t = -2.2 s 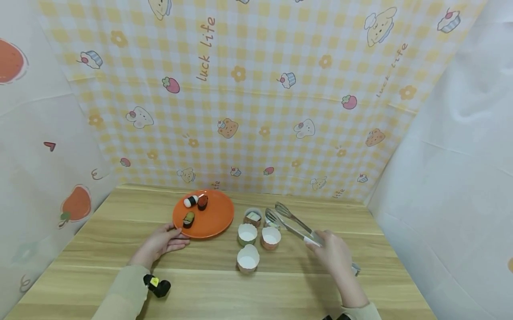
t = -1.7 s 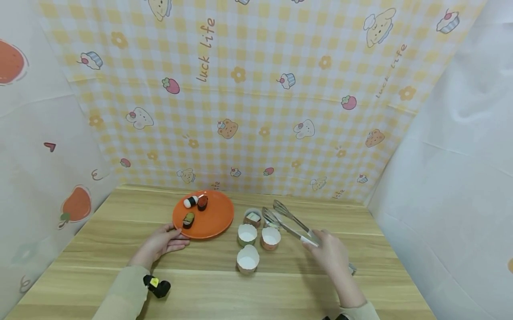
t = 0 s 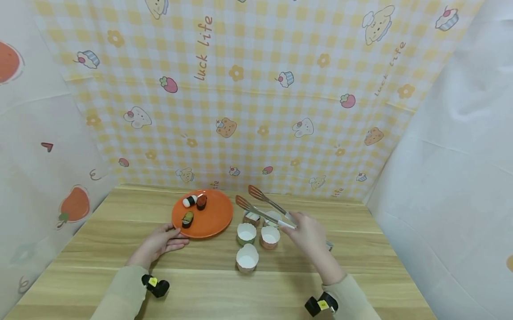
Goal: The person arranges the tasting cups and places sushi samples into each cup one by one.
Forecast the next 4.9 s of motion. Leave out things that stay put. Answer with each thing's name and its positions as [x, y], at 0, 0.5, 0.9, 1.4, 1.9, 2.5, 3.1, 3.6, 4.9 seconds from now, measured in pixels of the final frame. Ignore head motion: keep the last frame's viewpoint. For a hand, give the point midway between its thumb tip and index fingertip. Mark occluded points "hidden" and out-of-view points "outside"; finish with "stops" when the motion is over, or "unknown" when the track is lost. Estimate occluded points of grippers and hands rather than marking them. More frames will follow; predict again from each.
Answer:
metal tongs: [281, 218] [272, 213] [266, 211] [257, 214] [254, 214] [244, 215] [236, 216] [233, 216] [226, 216]
right hand: [282, 222] [274, 217] [265, 215] [256, 218] [252, 218] [241, 221] [232, 224] [230, 224] [223, 225]

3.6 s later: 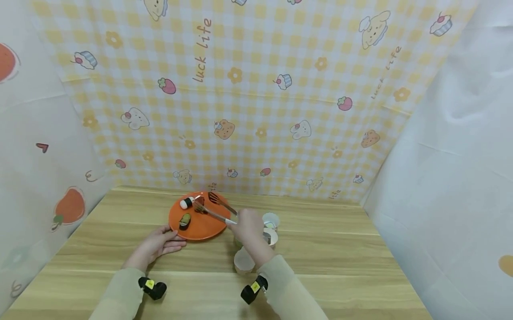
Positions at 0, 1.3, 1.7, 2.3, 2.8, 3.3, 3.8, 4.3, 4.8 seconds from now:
metal tongs: [231, 218] [224, 218] [225, 219] [227, 218] [230, 218] [231, 219] [232, 220] [236, 220] [241, 221]

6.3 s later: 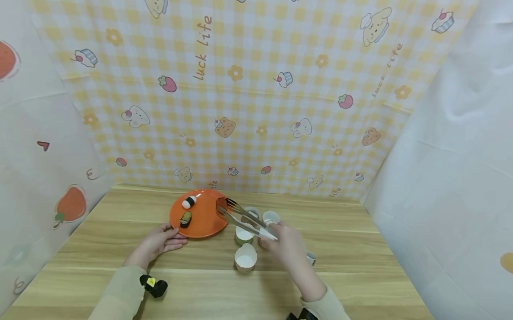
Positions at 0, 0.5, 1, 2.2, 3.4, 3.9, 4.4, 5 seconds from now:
metal tongs: [265, 229] [276, 234] [283, 238] [295, 249] [292, 250] [291, 250] [289, 248] [283, 242]
red-topped sushi piece: [221, 204] [232, 208] [237, 212] [248, 222] [246, 224] [246, 229] stops
right hand: [261, 237] [273, 240] [280, 243] [292, 254] [290, 257] [290, 257] [288, 253] [281, 248]

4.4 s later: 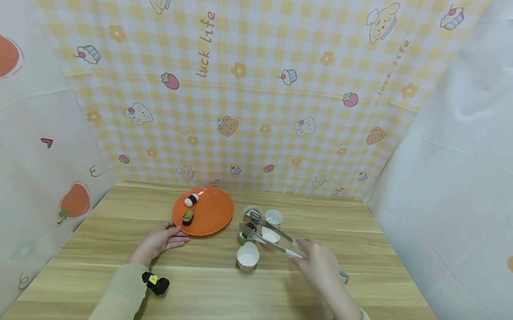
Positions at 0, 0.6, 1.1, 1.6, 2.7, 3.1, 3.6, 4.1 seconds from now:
metal tongs: [292, 247] [285, 242] [276, 236] [268, 230] [246, 212] [240, 213] [237, 212] [231, 211]
right hand: [290, 253] [283, 247] [274, 240] [264, 234] [243, 219] [238, 216] [233, 218] [228, 215]

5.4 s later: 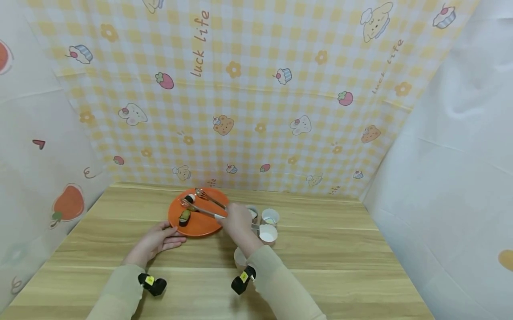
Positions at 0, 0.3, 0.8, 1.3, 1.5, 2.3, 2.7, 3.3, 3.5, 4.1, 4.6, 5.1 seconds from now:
metal tongs: [222, 212] [220, 212] [220, 211] [220, 211] [219, 212] [223, 212] [226, 211] [230, 209] [230, 210] [235, 211] [240, 215] [248, 218]
white sushi piece with black band: [188, 199] [188, 199] [188, 199] [189, 198] [189, 199] [191, 199] [193, 196] [193, 193] [192, 193] [194, 193] [198, 195] [206, 196]
right hand: [217, 219] [216, 217] [216, 218] [216, 220] [216, 220] [219, 220] [222, 216] [225, 211] [225, 211] [230, 214] [235, 221] [245, 221]

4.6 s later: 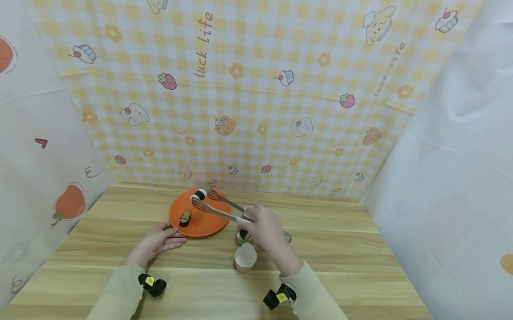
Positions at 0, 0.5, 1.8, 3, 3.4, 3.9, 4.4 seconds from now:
metal tongs: [241, 216] [249, 219] [277, 233] [299, 245] [306, 246] [315, 247] [320, 249]
white sushi piece with black band: [200, 196] [207, 196] [231, 207] [252, 216] [257, 218] [266, 221] [270, 225]
right hand: [236, 222] [246, 222] [274, 238] [298, 250] [304, 250] [314, 251] [319, 253]

